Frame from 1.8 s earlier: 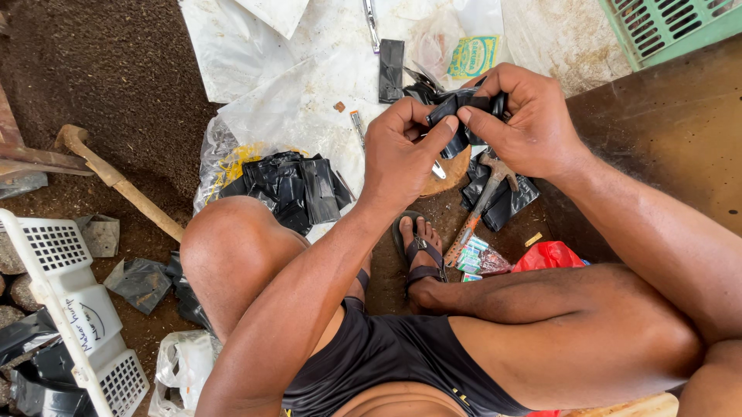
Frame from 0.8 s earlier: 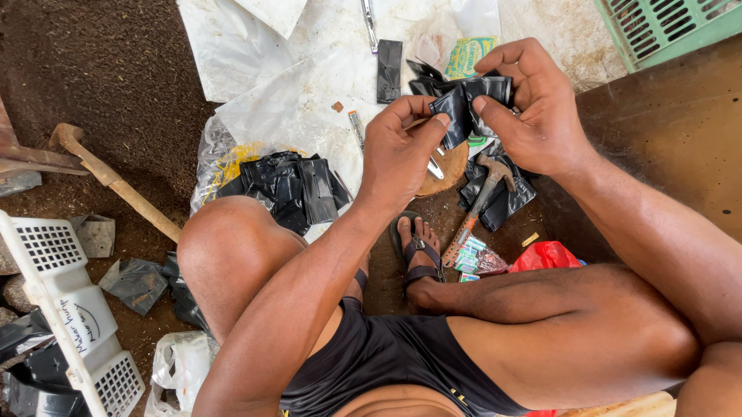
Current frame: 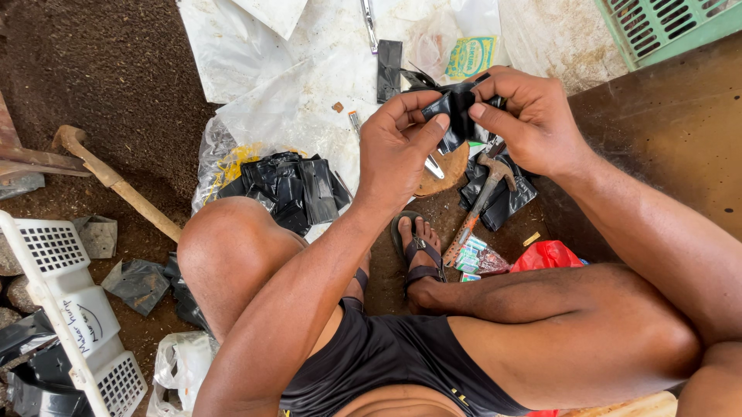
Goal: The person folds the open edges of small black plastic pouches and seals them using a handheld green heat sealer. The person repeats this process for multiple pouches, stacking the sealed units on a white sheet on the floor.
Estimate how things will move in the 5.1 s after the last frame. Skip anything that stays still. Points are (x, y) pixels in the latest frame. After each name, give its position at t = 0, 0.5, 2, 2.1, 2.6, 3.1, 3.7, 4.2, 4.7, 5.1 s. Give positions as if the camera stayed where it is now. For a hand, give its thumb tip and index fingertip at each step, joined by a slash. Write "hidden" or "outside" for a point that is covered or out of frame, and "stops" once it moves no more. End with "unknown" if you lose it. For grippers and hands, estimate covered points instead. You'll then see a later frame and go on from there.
black plastic pouch strip: (459, 111) (460, 113) (456, 110) (457, 110) (459, 108) (458, 112) (456, 115) (453, 92) (432, 77) (427, 78)
left hand: (445, 121)/(440, 97) (444, 117)/(442, 96) (443, 119)/(447, 112) (444, 118)/(447, 112) (444, 116)/(447, 107) (441, 117)/(447, 108) (438, 116)/(442, 116) (427, 98)/(434, 99) (414, 85)/(418, 82) (407, 86)/(413, 75)
right hand: (471, 111)/(473, 109) (466, 118)/(469, 110) (482, 105)/(471, 108) (472, 119)/(472, 112) (473, 112)/(478, 112) (465, 117)/(477, 111) (465, 115)/(479, 112) (471, 85)/(493, 66) (432, 98)/(451, 79) (411, 135)/(438, 75)

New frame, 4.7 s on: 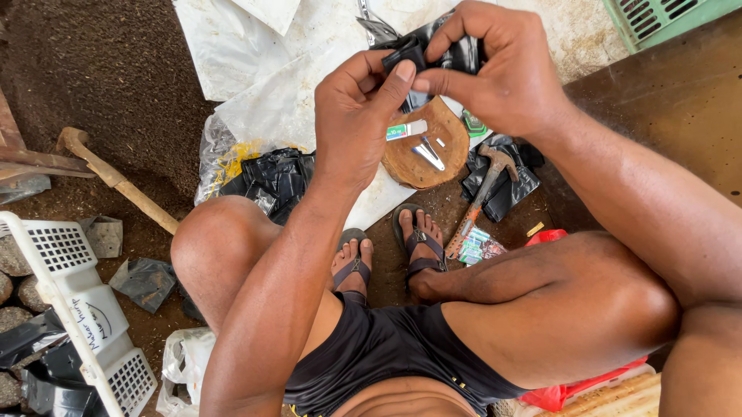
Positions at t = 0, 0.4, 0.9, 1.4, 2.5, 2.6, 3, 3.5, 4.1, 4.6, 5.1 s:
black plastic pouch strip: (423, 60) (417, 60) (418, 52) (426, 52) (441, 51) (441, 48) (435, 43) (425, 42) (421, 53) (429, 51) (431, 46)
left hand: (405, 69)/(411, 67) (398, 70)/(405, 59) (395, 61)/(406, 52) (395, 51)/(413, 47) (430, 56)/(423, 68) (430, 52)/(423, 64) (413, 51)/(413, 48) (411, 61)/(405, 44) (407, 64)/(404, 49) (416, 67)/(410, 50) (424, 64)/(413, 47)
right hand: (423, 81)/(441, 61) (403, 117)/(427, 56) (396, 95)/(434, 61) (424, 69)/(440, 56) (443, 51)/(463, 46) (443, 50)/(463, 46) (447, 39)/(462, 22) (422, 76)/(439, 48) (437, 50)/(435, 50) (422, 98)/(440, 52) (434, 56)/(446, 49)

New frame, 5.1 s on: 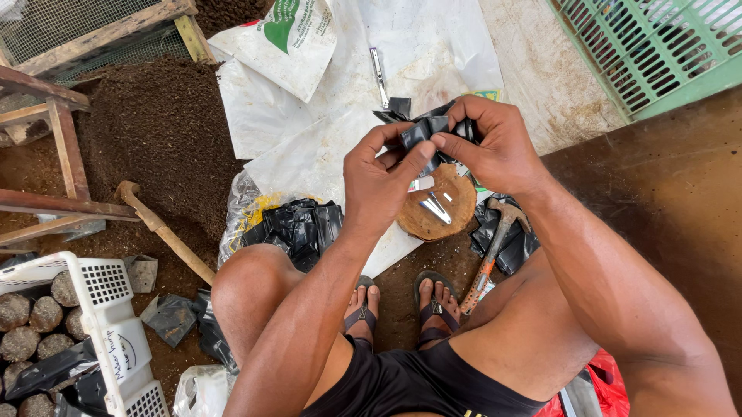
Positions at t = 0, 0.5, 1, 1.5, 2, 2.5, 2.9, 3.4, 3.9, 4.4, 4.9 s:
left hand: (424, 148)/(415, 132) (421, 147)/(410, 156) (417, 145)/(405, 160) (418, 148)/(407, 130) (414, 149)/(415, 134) (413, 147)/(416, 135) (414, 146)/(416, 136) (409, 147)/(414, 142) (406, 145)/(411, 141) (414, 151)/(413, 145) (413, 153)/(419, 147)
right hand: (434, 140)/(445, 134) (433, 140)/(445, 135) (436, 134)/(453, 132) (443, 148)/(439, 136) (438, 145)/(441, 137) (441, 139)/(443, 140) (430, 147)/(444, 141) (431, 144)/(444, 141) (448, 136)/(450, 113) (427, 153)/(436, 145) (425, 179)/(437, 143)

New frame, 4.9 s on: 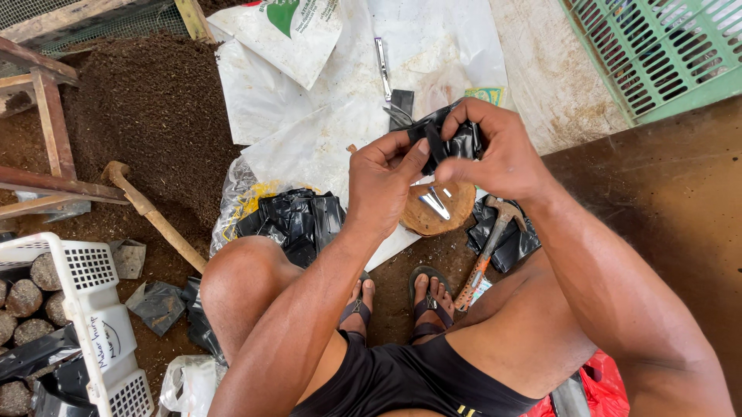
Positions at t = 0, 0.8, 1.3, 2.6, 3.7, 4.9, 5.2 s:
right hand: (435, 174)/(449, 137) (440, 141)/(455, 141) (454, 125)/(469, 128) (431, 172)/(453, 137) (447, 146)/(466, 144) (451, 140)/(452, 132) (449, 142)/(447, 134)

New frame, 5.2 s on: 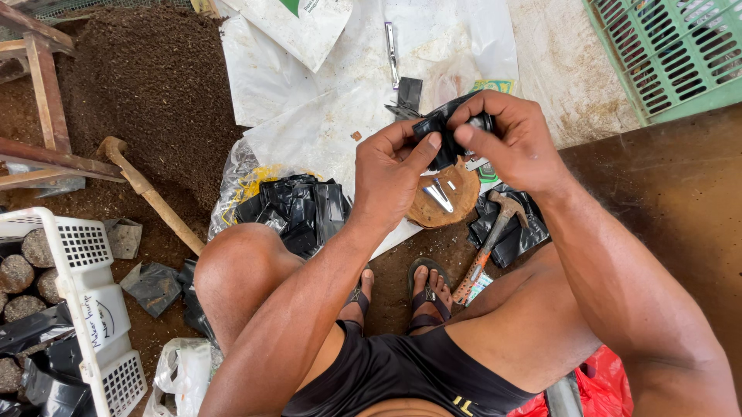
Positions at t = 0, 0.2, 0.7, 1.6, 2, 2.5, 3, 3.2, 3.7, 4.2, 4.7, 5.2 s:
left hand: (435, 141)/(436, 130) (433, 139)/(437, 130) (429, 137)/(432, 124) (434, 139)/(428, 145) (431, 144)/(429, 146) (430, 144)/(431, 139) (430, 146)/(433, 143) (428, 139)/(433, 136) (435, 148)/(434, 145) (429, 145)/(432, 141) stops
right hand: (460, 132)/(459, 124) (445, 155)/(457, 127) (446, 135)/(460, 127) (446, 135)/(461, 131) (451, 134)/(467, 132) (467, 125)/(453, 127) (451, 141)/(457, 134) (456, 138)/(460, 132) (436, 190)/(458, 137) (445, 144)/(458, 139) (450, 138)/(465, 136) (462, 130)/(450, 131)

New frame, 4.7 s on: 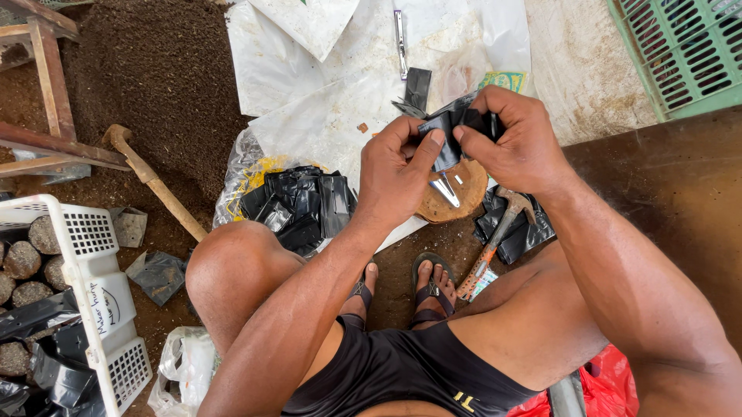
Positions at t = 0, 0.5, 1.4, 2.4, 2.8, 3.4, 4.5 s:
right hand: (460, 132)/(476, 131) (473, 124)/(461, 125) (458, 141)/(463, 132) (452, 140)/(469, 133) (455, 131)/(477, 131) (476, 112)/(459, 115) (451, 138)/(464, 123)

